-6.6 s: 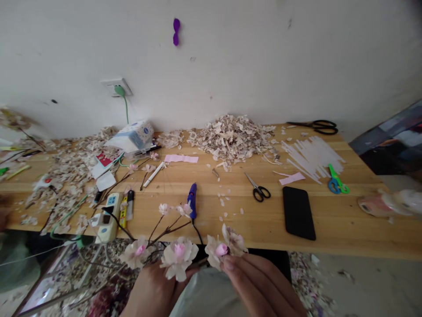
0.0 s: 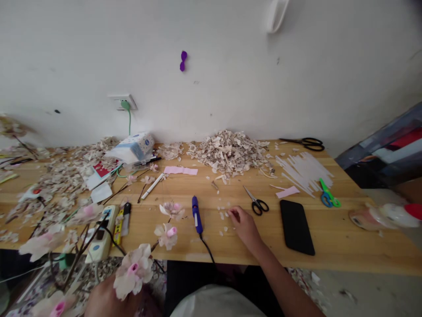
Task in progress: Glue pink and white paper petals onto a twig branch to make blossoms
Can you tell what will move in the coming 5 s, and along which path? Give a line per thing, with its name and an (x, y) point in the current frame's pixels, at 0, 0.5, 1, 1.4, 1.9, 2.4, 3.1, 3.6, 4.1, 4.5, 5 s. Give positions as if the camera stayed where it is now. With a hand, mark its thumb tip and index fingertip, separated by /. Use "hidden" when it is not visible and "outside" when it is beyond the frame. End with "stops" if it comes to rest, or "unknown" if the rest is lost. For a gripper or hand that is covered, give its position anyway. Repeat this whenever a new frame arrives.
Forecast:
twig branch with paper blossoms: (112, 254) (117, 252) (122, 252) (128, 255) (140, 266) (148, 270) (154, 268) (156, 265) (159, 266) stops
small white paper petal: hidden hidden (234, 219) (239, 240) (238, 283) (227, 274) (227, 265) (224, 264) stops
left hand: (131, 277)/(137, 282) (132, 280)/(139, 282) (135, 275)/(141, 281) (144, 279)/(152, 287) (160, 289)/(173, 278) (172, 293)/(180, 267) (178, 295)/(185, 267) (165, 289)/(185, 268) (164, 292)/(186, 269) (165, 290)/(187, 267) (166, 292)/(187, 274)
right hand: (228, 213)/(229, 211) (226, 214)/(227, 213) (232, 215)/(234, 218) (240, 247)/(238, 239) (246, 284)/(242, 288) (240, 281)/(235, 284) (241, 270)/(233, 274) (235, 270)/(230, 266) (235, 269)/(232, 274) (233, 269)/(229, 262) (236, 269)/(229, 266)

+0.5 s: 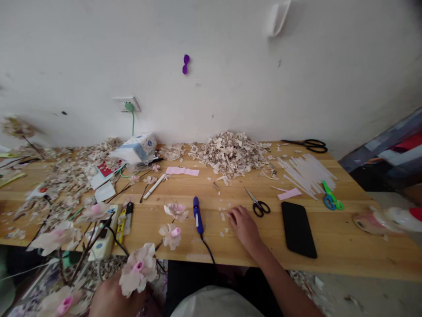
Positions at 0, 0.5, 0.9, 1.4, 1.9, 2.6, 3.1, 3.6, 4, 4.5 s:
twig branch with paper blossoms: (120, 249) (125, 249) (130, 253) (142, 263) (150, 267) (155, 265) (157, 263) (160, 264) stops
small white paper petal: hidden (235, 219) (239, 240) (237, 281) (227, 273) (227, 264) stops
left hand: (134, 277)/(141, 279) (137, 272)/(143, 278) (145, 276)/(153, 285) (161, 286)/(174, 276) (172, 290)/(180, 265) (179, 292)/(186, 266) (166, 287)/(186, 266) (165, 289)/(187, 268) (166, 288)/(188, 266) (167, 290)/(188, 272)
right hand: (227, 215)/(228, 214) (233, 216)/(235, 218) (240, 247)/(239, 239) (246, 282)/(241, 286) (239, 280)/(234, 282) (240, 269)/(233, 273) (235, 269)/(230, 265) (235, 268)/(232, 273) (233, 269)/(229, 262) (236, 268)/(229, 265)

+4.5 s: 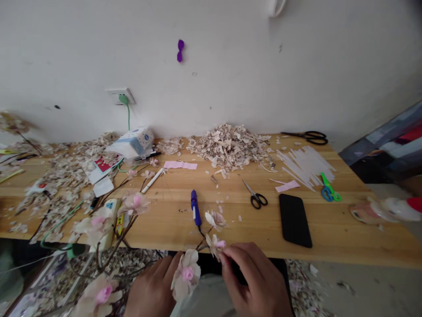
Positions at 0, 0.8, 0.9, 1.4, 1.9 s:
twig branch with paper blossoms: (157, 254) (157, 254) (157, 254) (154, 254) (134, 248)
left hand: (163, 279)/(184, 262) (163, 283)/(184, 264) (164, 281)/(184, 265) (165, 275)/(180, 274) (159, 275)/(160, 273)
right hand: (229, 258)/(222, 255) (224, 259)/(223, 258) (225, 261)/(223, 259) (238, 267)/(236, 257) (260, 242)/(258, 236)

